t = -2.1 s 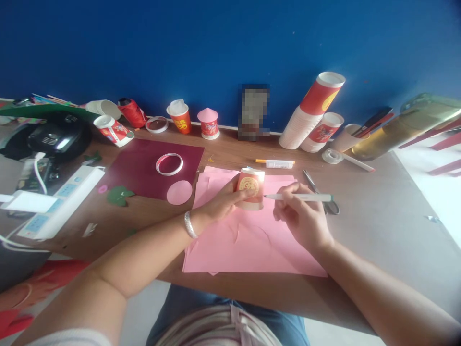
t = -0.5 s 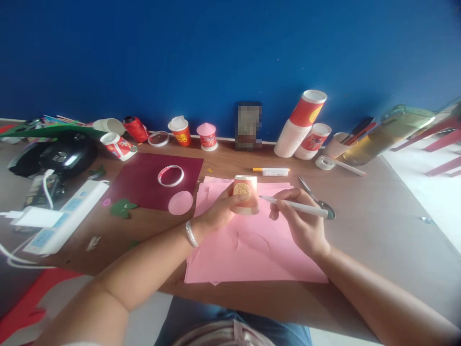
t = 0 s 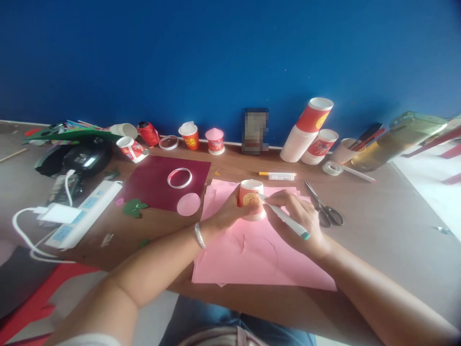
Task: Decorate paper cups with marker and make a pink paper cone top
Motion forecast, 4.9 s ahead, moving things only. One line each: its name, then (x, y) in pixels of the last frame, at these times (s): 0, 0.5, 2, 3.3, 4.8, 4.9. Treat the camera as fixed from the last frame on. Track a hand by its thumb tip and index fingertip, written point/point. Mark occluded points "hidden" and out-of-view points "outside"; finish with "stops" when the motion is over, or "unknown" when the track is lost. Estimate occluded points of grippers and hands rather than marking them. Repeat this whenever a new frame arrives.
white marker with teal end: (286, 219) (292, 221) (297, 216) (293, 218) (291, 242) (289, 243)
left hand: (261, 206)/(258, 194) (262, 207)/(261, 193) (261, 207)/(259, 189) (262, 208)/(258, 194) (253, 194)/(255, 194) (254, 195)/(256, 193)
right hand: (270, 204)/(266, 205) (273, 205)/(269, 207) (277, 206)/(276, 207) (273, 202)/(273, 205) (271, 226)/(271, 229) (270, 226)/(268, 230)

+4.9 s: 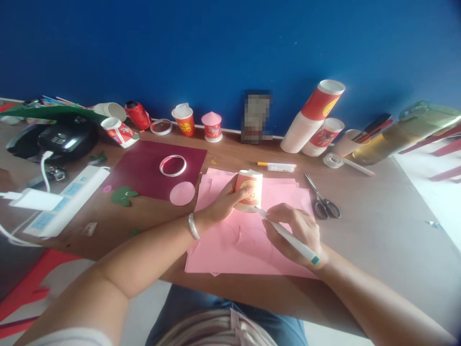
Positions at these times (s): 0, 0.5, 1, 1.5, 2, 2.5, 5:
white marker with teal end: (288, 236) (283, 240) (283, 240) (285, 242) (284, 241) (306, 198) (290, 206)
left hand: (254, 185)/(255, 184) (256, 189)/(256, 186) (256, 188)/(254, 188) (255, 187)/(256, 185) (253, 186)/(254, 186) (262, 198)/(260, 185) (249, 198)/(255, 183)
right hand: (268, 219)/(267, 223) (265, 218)/(263, 224) (267, 220)/(266, 225) (265, 222)/(264, 228) (268, 218)/(266, 224) (290, 193)/(291, 202) (278, 202)/(281, 203)

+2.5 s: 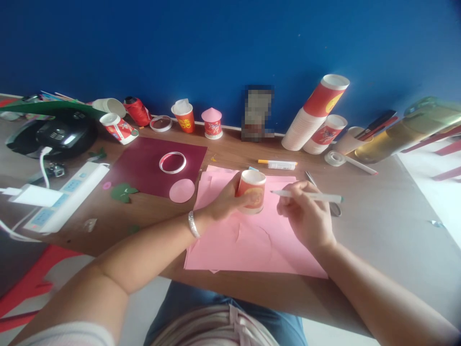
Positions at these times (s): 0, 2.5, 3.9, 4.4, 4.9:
red and gold paper cup: (251, 191) (246, 195) (243, 194) (245, 195) (251, 206)
white marker with teal end: (306, 196) (290, 204) (284, 225) (284, 222) (301, 178)
left hand: (262, 196)/(259, 182) (248, 196)/(255, 181) (248, 197)/(253, 179) (250, 198)/(253, 180) (256, 196)/(260, 175)
right hand: (291, 190)/(291, 200) (278, 199)/(281, 201) (274, 210)/(270, 215) (273, 211)/(270, 212) (298, 173)/(294, 175)

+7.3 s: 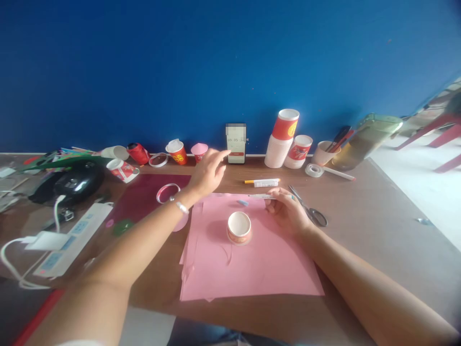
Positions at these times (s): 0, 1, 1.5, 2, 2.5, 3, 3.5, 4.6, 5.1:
red and gold paper cup: (239, 228) (236, 217) (236, 218) (236, 219) (235, 221) stops
white marker with teal end: (270, 197) (279, 204) (264, 235) (262, 241) (261, 246) (271, 216) (277, 215) (266, 244) (274, 218)
left hand: (224, 166)/(231, 154) (242, 220)/(241, 205) unknown
right hand: (273, 191)/(271, 196) (273, 201)/(271, 203) (262, 232)/(251, 231) (262, 237)/(246, 236) (266, 244)/(249, 246) (269, 215)/(263, 215) (275, 208)/(279, 218) (264, 241)/(250, 240) (268, 216)/(273, 226)

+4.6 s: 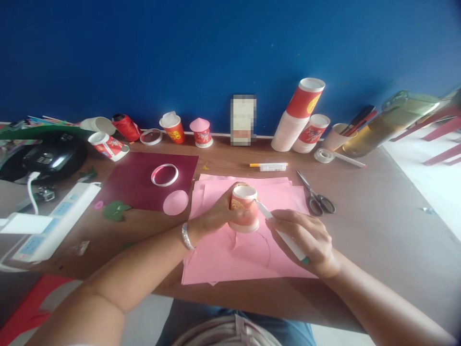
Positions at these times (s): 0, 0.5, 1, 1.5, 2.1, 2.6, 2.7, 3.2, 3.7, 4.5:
red and gold paper cup: (244, 209) (244, 209) (244, 207) (245, 208) (244, 207) (245, 208) (245, 208) (244, 207) (244, 207) (243, 199)
white marker with teal end: (282, 232) (290, 204) (289, 219) (285, 233) (297, 202) (287, 224) (285, 226) (289, 226) (290, 225) (292, 216)
right hand: (277, 228)/(264, 228) (284, 201)/(287, 212) (273, 219)/(278, 216) (271, 228)/(270, 223) (298, 195)/(299, 206) (274, 224)/(276, 218) (272, 226)/(274, 220) (276, 223)/(276, 220) (278, 224)/(280, 221) (282, 217)/(281, 213)

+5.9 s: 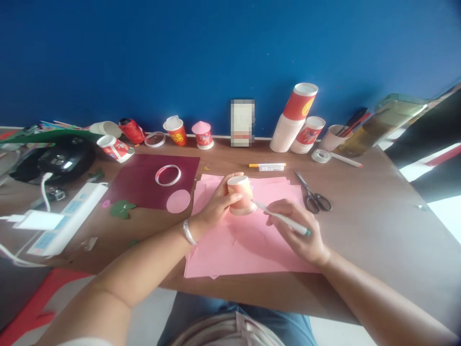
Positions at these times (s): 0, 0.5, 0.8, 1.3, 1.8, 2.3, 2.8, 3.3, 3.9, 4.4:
red and gold paper cup: (241, 195) (241, 197) (241, 197) (245, 210) stops
white marker with teal end: (282, 218) (274, 229) (275, 234) (297, 191) (295, 188) (298, 188) (292, 190) (326, 188) (347, 225) (319, 226)
small light blue marker cap: hidden hidden hidden (252, 186) (253, 178) (262, 179) (260, 180) (251, 173) (313, 206) (299, 215)
left hand: (239, 194)/(241, 174) (241, 195)/(247, 180) (241, 195)/(246, 179) (244, 195)/(250, 180) (252, 179)/(253, 180) (263, 180)/(261, 180) (263, 182)/(262, 181) (252, 176)/(250, 174) (321, 211)/(317, 206) (298, 217)/(299, 217)
right hand: (273, 217)/(268, 212) (269, 227)/(260, 223) (269, 231)/(261, 228) (291, 187)/(289, 189) (295, 185)/(291, 192) (297, 185)/(293, 191) (294, 187)/(290, 193) (333, 186)/(322, 188) (367, 238)/(345, 222) (327, 232)/(311, 221)

